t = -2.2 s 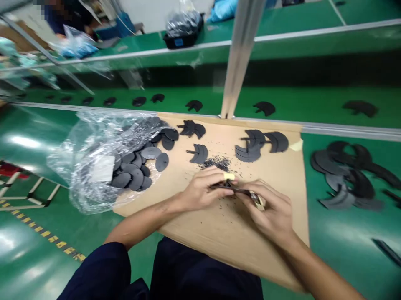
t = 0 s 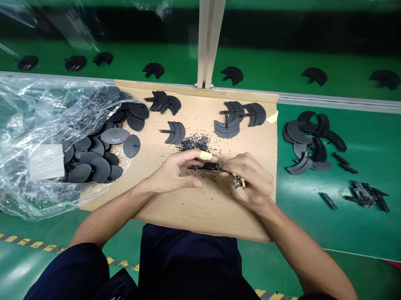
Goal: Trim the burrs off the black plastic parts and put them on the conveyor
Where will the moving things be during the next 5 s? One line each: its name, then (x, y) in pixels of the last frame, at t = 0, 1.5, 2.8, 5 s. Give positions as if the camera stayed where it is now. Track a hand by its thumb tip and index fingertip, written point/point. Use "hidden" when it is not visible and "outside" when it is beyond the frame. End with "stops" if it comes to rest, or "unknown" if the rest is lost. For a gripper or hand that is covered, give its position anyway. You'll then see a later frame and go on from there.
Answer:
yellow-handled cutters: (238, 181) (231, 163) (237, 168) (228, 171)
left hand: (209, 181)/(219, 166) (202, 167)/(204, 166) (206, 168)/(196, 163) unknown
right hand: (219, 173)/(217, 173) (229, 160)/(222, 158) (228, 163)/(219, 164) (228, 166)/(218, 145)

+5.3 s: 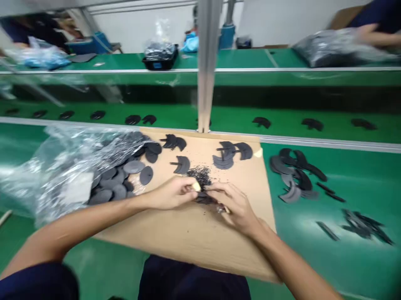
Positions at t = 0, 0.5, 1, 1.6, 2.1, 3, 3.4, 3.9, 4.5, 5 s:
yellow-handled cutters: (222, 208) (232, 193) (237, 189) (235, 192) (230, 199) (231, 203) (228, 207) (230, 210) (224, 205) (216, 199)
black curved plastic part: (204, 196) (217, 197) (229, 190) (224, 187) (217, 192) (209, 195) (206, 193) (207, 197) (203, 192) (205, 195)
black oval plastic disc: (146, 175) (146, 177) (212, 185) (208, 185) (208, 192) (203, 197) (203, 199) (201, 204) (199, 196) (201, 200)
left hand: (199, 192)/(195, 195) (146, 173)/(149, 175) (204, 186)/(209, 183) (208, 183)/(204, 171) (210, 195)/(212, 187) (210, 201)/(214, 188) (207, 201)/(214, 191) (204, 202)/(212, 203) (207, 204)/(211, 191) (208, 206)/(211, 197)
right hand: (218, 200)/(206, 191) (215, 187)/(231, 199) (219, 186)/(225, 191) (216, 188)/(224, 194) (216, 195)/(214, 189) (213, 200)/(211, 198) (212, 203)/(208, 198) (214, 207)/(210, 208) (213, 199)/(209, 196) (218, 193)/(212, 192)

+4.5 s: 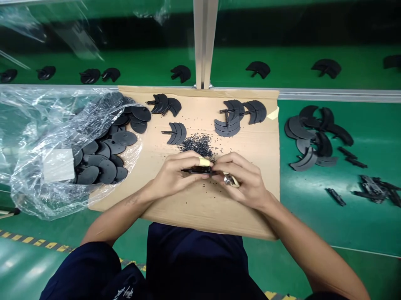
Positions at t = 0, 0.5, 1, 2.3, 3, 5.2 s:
yellow-handled cutters: (230, 179) (220, 171) (224, 170) (225, 171) (225, 178) hidden
black curved plastic part: (202, 170) (205, 174) (207, 176) (223, 180) (226, 188) (122, 55)
black oval plastic disc: (198, 170) (202, 174) (203, 175) (218, 180) (220, 189) (120, 57)
left hand: (210, 178)/(214, 164) (211, 180)/(215, 170) (213, 181)/(217, 166) (209, 179)/(195, 172) (209, 186)/(196, 179) (119, 68)/(127, 67)
right hand: (217, 172)/(212, 169) (223, 164)/(215, 163) (226, 165)/(217, 166) (222, 166)/(217, 165) (217, 165)/(218, 166) unknown

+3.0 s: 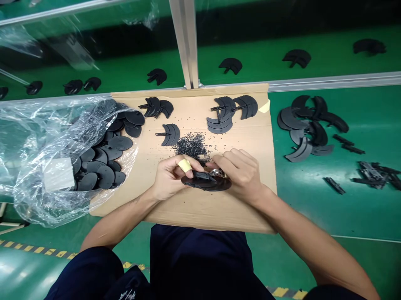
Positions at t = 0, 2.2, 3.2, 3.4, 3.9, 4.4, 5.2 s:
yellow-handled cutters: (218, 173) hidden (226, 164) (231, 160) stops
black curved plastic part: (208, 181) (98, 57) (83, 76) stops
black oval plastic disc: (203, 182) (89, 54) (76, 77) stops
black curved plastic part: (93, 83) hidden (202, 168) (211, 161) (208, 154) (208, 157) (209, 158)
black oval plastic disc: (121, 143) (121, 143) (180, 160) (197, 157) (198, 155) (189, 150) (195, 156)
left hand: (200, 182)/(188, 177) (109, 76)/(117, 74) (174, 157)/(174, 147) (197, 153)/(200, 138) (198, 153)/(195, 144) (190, 147)/(188, 133) (195, 151)/(190, 144)

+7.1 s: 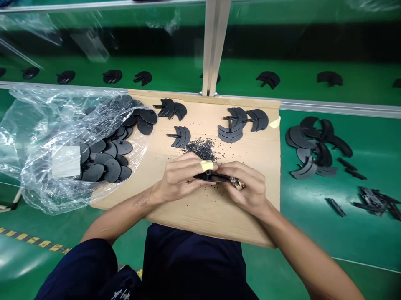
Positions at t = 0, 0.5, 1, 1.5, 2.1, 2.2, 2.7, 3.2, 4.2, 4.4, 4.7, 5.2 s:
yellow-handled cutters: (236, 182) (238, 184) (224, 170) (228, 169) (222, 174) (221, 174) (220, 176) (225, 183) (224, 175) (224, 177) (222, 176) (228, 168)
black curved plastic part: (213, 177) (214, 176) (209, 176) (204, 166) (209, 175) (207, 174) (212, 179) (212, 176) (217, 178) (217, 179) (216, 177) (213, 174)
black oval plastic disc: (206, 177) (207, 176) (205, 177) (200, 167) (205, 175) (204, 175) (206, 179) (207, 175) (212, 178) (212, 180) (211, 177) (205, 175)
left hand: (215, 178)/(223, 165) (217, 181)/(224, 168) (213, 180)/(220, 172) (211, 172)/(214, 163) (213, 179)/(219, 170) (213, 179)/(218, 170) (210, 180)/(217, 174) (207, 175)/(212, 170) (209, 177)/(217, 170) (209, 178)/(217, 171) (210, 180)/(218, 172) (206, 171)/(213, 167)
right hand: (222, 176)/(215, 174) (219, 178)/(215, 177) (225, 168)/(222, 164) (227, 167)/(219, 158) (226, 171)/(218, 167) (227, 170)/(220, 168) (228, 175)/(222, 174) (225, 178)/(219, 177) (231, 170)/(220, 168) (234, 171)/(221, 170) (235, 174)/(223, 174) (232, 167)/(223, 163)

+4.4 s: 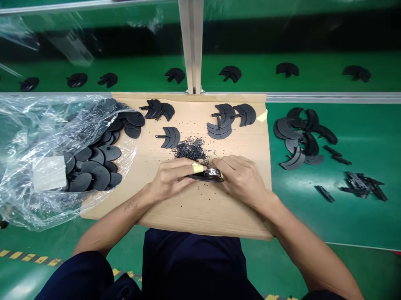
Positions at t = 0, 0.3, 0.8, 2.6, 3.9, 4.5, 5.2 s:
yellow-handled cutters: (215, 173) (214, 173) (219, 165) (222, 164) (227, 175) (230, 177) (240, 160)
black curved plastic part: (206, 177) (205, 174) (202, 172) (125, 79) stops
black oval plastic disc: (201, 178) (200, 175) (194, 173) (124, 82) stops
black curved plastic part: (108, 79) (108, 79) (108, 79) (103, 66) (227, 182) (230, 187) (221, 158)
black oval plastic disc: hidden hidden hidden hidden (162, 138) (184, 160) (191, 160)
left hand: (199, 176)/(206, 169) (200, 178)/(207, 169) (196, 169)/(203, 164) (111, 66)/(108, 62) (158, 149)/(160, 149) (190, 154)/(190, 146) (196, 158)/(193, 150)
right hand: (224, 167)/(212, 166) (226, 169)/(214, 171) (223, 163)/(214, 160) (224, 158)/(211, 153) (213, 170)/(216, 171) (214, 174)/(216, 175) (222, 151)/(236, 164)

